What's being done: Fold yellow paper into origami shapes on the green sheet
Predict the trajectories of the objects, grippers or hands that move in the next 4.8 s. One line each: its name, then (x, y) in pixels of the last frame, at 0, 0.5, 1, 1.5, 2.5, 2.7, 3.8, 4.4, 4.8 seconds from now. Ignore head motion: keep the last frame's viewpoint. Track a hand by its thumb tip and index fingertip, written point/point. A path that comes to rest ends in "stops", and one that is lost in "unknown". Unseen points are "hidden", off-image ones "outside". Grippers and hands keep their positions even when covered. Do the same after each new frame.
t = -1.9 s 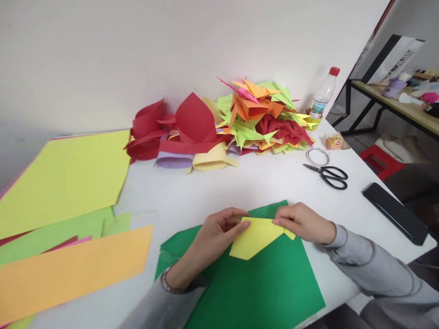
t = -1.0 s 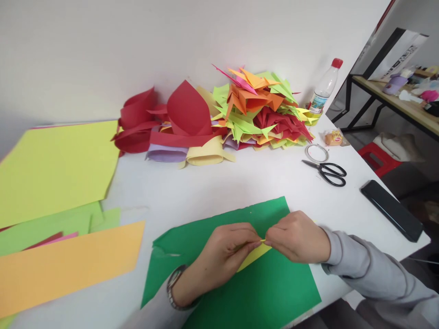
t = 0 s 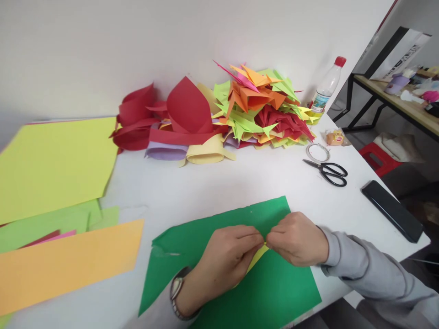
folded yellow origami paper: (260, 253) (259, 254) (256, 243) (257, 244) (255, 245) (255, 244) (253, 233) (253, 236) (256, 268)
left hand: (259, 240)/(263, 252) (259, 240)/(260, 254) (251, 232)/(252, 243) (257, 236)/(258, 247) (256, 236)/(258, 245) (252, 232)/(254, 242) (233, 205)/(230, 229) (248, 219)/(237, 238) (264, 250)/(266, 258)
right hand: (273, 242)/(277, 249) (271, 242)/(277, 248) (273, 233)/(279, 239) (270, 237)/(278, 240) (274, 234)/(276, 241) (276, 231)/(276, 239) (273, 224)/(275, 232) (272, 225)/(275, 233) (269, 248)/(274, 254)

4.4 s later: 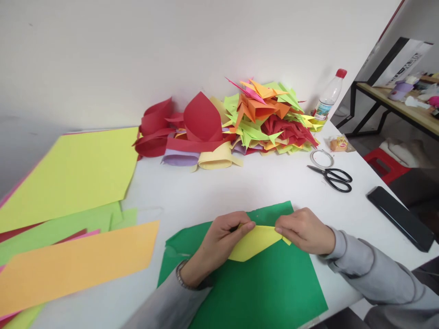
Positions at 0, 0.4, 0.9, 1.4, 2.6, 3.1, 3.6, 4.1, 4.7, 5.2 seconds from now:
folded yellow origami paper: (259, 239) (262, 271) (262, 262) (261, 254) (266, 235) (253, 224) (251, 201) (241, 210) (246, 212) (235, 212)
left hand: (254, 221)/(244, 240) (269, 253)/(272, 261) (262, 244)/(261, 258) (262, 244)/(267, 248) (259, 230)/(261, 235) (240, 216)/(238, 224) (233, 211)/(234, 209) (269, 222)/(265, 230) (269, 226)/(266, 231) (268, 223)/(260, 228)
right hand: (277, 228)/(281, 237) (274, 252)/(279, 258) (276, 246)/(283, 248) (276, 245)/(283, 247) (279, 231)/(286, 237) (281, 221)/(284, 225) (279, 211)/(280, 217) (266, 226)/(269, 231) (270, 222)/(275, 237) (263, 230)/(273, 247)

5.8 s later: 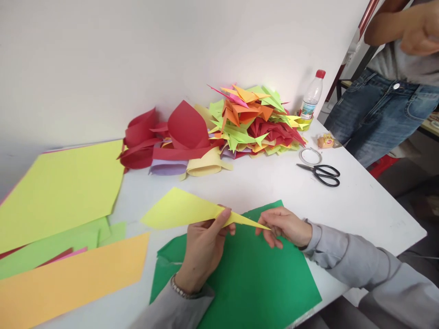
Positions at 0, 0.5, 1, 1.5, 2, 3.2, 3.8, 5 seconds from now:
folded yellow origami paper: (196, 210) (194, 209) (190, 208) (190, 207) (233, 218) (251, 208) (245, 211) (263, 204)
left hand: (233, 210)/(229, 212) (234, 209)/(229, 209) (226, 207)/(223, 208) (226, 207)/(223, 208) (257, 231)/(256, 234) (220, 221)/(244, 215) (228, 222)/(238, 214) (252, 226)/(253, 215)
right hand: (260, 213)/(257, 236) (256, 226)/(257, 235) (259, 220)/(255, 234) (259, 222)/(258, 235) (258, 222)/(257, 227) (278, 200)/(273, 193) (271, 209)/(266, 201) (257, 217)/(258, 222)

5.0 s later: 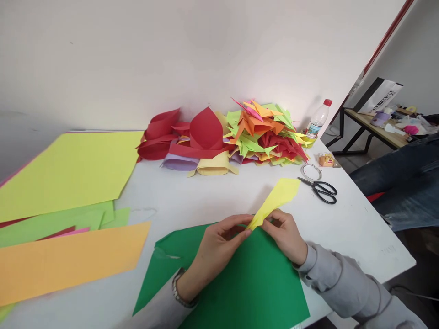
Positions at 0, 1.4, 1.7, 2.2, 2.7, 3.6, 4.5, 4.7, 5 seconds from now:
folded yellow origami paper: (265, 210) (276, 222) (274, 224) (263, 218) (248, 239) (250, 235) (250, 231) stops
left hand: (252, 229)/(254, 219) (250, 240)/(257, 225) (257, 248)/(261, 219) (249, 228)/(253, 224) (238, 236)/(230, 249) (260, 248)/(262, 246) (262, 246)/(266, 253) (262, 247)/(266, 254) (264, 247)/(267, 250)
right hand: (258, 222)/(257, 227) (261, 219)/(265, 204) (257, 232)/(247, 234) (255, 236)/(250, 231) (268, 223)/(261, 216) (273, 250)/(270, 249) (271, 252)/(272, 249) (272, 254)/(272, 249) (274, 255)/(272, 247)

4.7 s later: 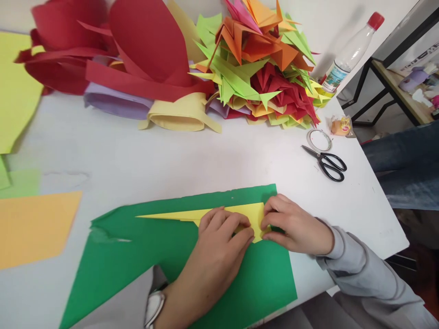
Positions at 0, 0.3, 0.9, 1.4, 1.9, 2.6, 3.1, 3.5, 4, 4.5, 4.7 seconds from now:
right hand: (262, 238)/(262, 232) (264, 240)/(262, 230) (263, 229)/(264, 233) (260, 229)/(264, 231) (261, 225)/(266, 228) (261, 222)/(271, 227) (263, 224)/(272, 227) stops

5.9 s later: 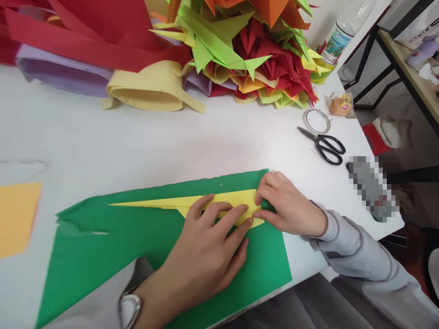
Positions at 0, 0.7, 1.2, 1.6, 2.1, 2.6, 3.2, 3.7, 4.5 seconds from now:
folded yellow origami paper: (219, 199) (227, 202) (221, 209) hidden (231, 200) (226, 208) (225, 203) (220, 205) (221, 203)
left hand: (245, 235)/(254, 224) (241, 232)/(252, 223) (237, 226)/(254, 220) unknown
right hand: (254, 214)/(259, 207) (264, 208)/(262, 202) (266, 195)/(257, 182) (265, 227)/(256, 171) (276, 182)/(272, 177) (235, 219)/(234, 220) (227, 224)/(234, 223) (230, 216)/(234, 220) (228, 216)/(233, 219)

